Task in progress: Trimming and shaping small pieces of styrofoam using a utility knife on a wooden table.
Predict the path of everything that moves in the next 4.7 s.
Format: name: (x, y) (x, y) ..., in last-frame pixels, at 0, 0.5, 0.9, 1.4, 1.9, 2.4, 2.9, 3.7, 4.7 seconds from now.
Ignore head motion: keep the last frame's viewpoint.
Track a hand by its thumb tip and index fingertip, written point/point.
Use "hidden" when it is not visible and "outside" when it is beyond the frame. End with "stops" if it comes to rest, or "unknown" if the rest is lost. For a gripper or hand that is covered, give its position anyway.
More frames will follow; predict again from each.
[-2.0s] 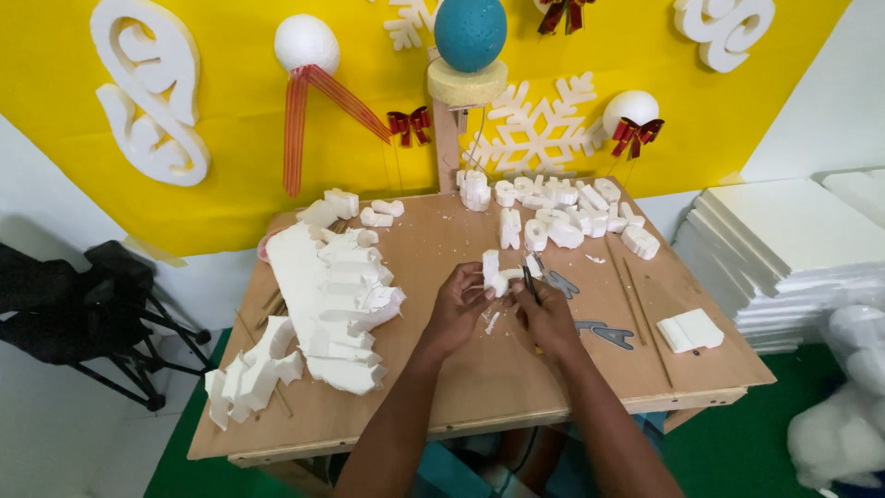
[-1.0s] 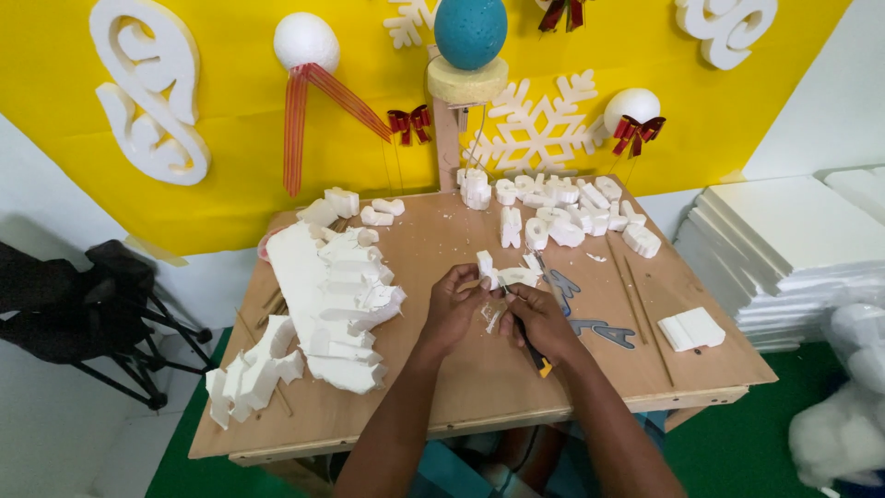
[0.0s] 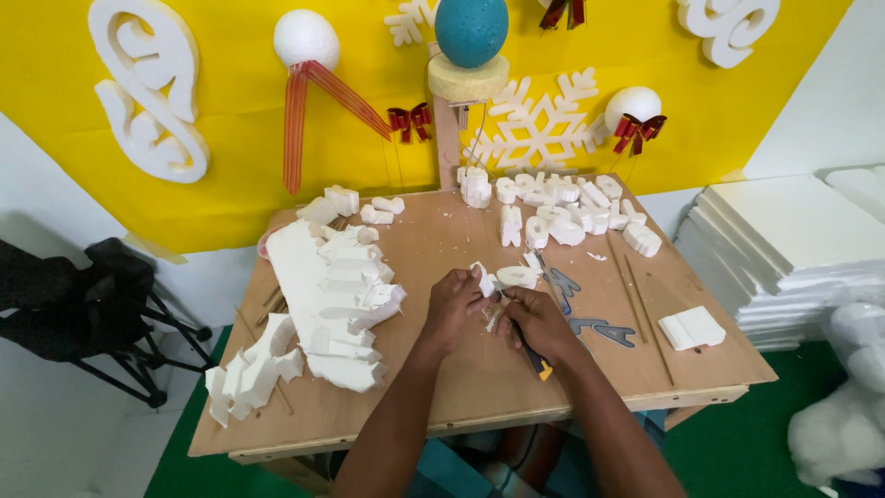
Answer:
black and yellow utility knife: (526, 340) (525, 343) (528, 333) (531, 316) (527, 310) (525, 305) (525, 304) (527, 303) (608, 244)
small J-shaped styrofoam piece: (484, 281) (484, 282) (485, 283) (477, 277) (475, 280) (478, 274) (478, 270) (472, 269) (594, 248)
left hand: (478, 266)/(481, 278) (479, 266)/(483, 279) (477, 268)/(479, 278) (459, 260)/(468, 271) (453, 259)/(471, 270) (486, 282)/(475, 273) (487, 282)/(474, 270) (481, 279)/(468, 269) (471, 276)/(466, 270)
right hand: (503, 302)/(493, 302) (499, 307)/(490, 304) (513, 298)/(497, 293) (527, 290)/(515, 276) (526, 285)/(511, 273) (525, 283)/(506, 278) (523, 286)/(506, 280) (525, 292)/(512, 274) (590, 255)/(599, 245)

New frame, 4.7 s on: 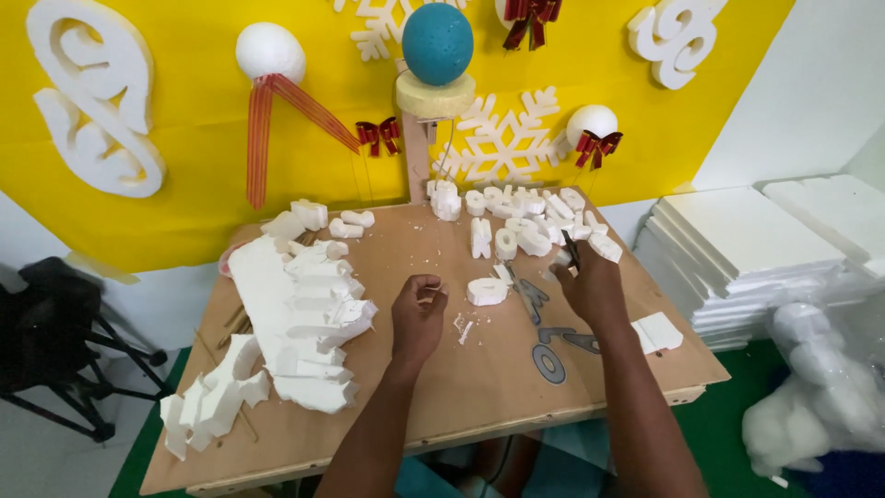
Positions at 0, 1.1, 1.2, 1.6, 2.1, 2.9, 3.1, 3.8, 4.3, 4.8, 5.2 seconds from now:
black and yellow utility knife: (574, 255) (528, 233) (522, 244) (528, 259) (528, 264) (533, 262) (530, 261) (530, 263) (551, 249) (528, 237) (487, 235)
small J-shaped styrofoam piece: (561, 259) (575, 278) stops
left hand: (443, 290)/(438, 283) (452, 294)/(447, 293) (448, 289)/(447, 294) (455, 303)/(451, 294) (449, 323)/(457, 320) (484, 355)/(453, 306) (515, 400)/(488, 343) (496, 362)/(468, 315) (483, 345)/(481, 308) (481, 319)/(484, 309) (478, 322)/(480, 312)
right hand: (557, 266)/(566, 256) (515, 242)/(518, 231) (511, 250)/(513, 241) (521, 253)/(517, 250) (519, 255)/(515, 263) (516, 252)/(525, 274) (515, 253)/(522, 275) (513, 254)/(520, 276) (535, 238)/(528, 263) (520, 234)/(514, 229) (483, 243)/(480, 215)

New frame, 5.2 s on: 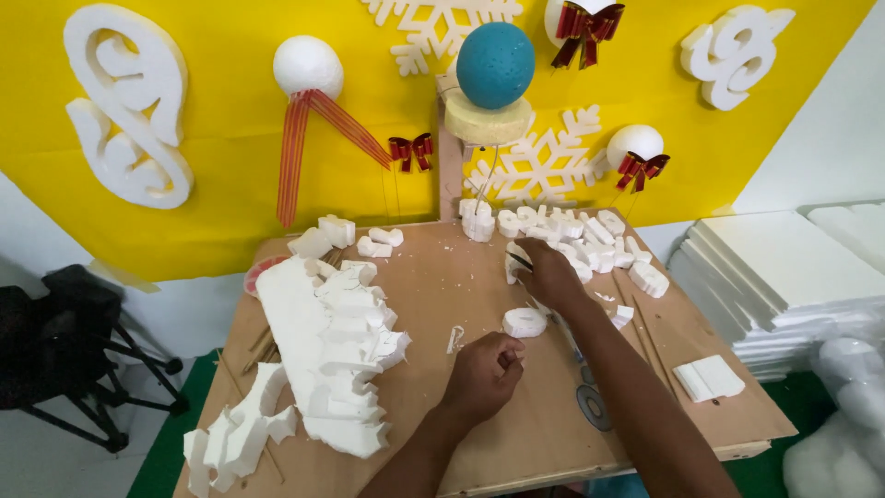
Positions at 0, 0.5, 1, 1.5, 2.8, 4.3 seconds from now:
black and yellow utility knife: (524, 263) (527, 293) (530, 331) (527, 338) (515, 334) (511, 335)
left hand: (520, 362)/(522, 352) (512, 357)/(516, 347) (496, 335)/(500, 329) (524, 370)/(518, 364) (514, 354)/(512, 365) (502, 342)/(501, 364)
right hand: (519, 272)/(517, 241) (536, 264)/(538, 245) (520, 303)/(501, 308) (527, 305)/(500, 307) (520, 315)/(509, 320) (521, 314)/(506, 334)

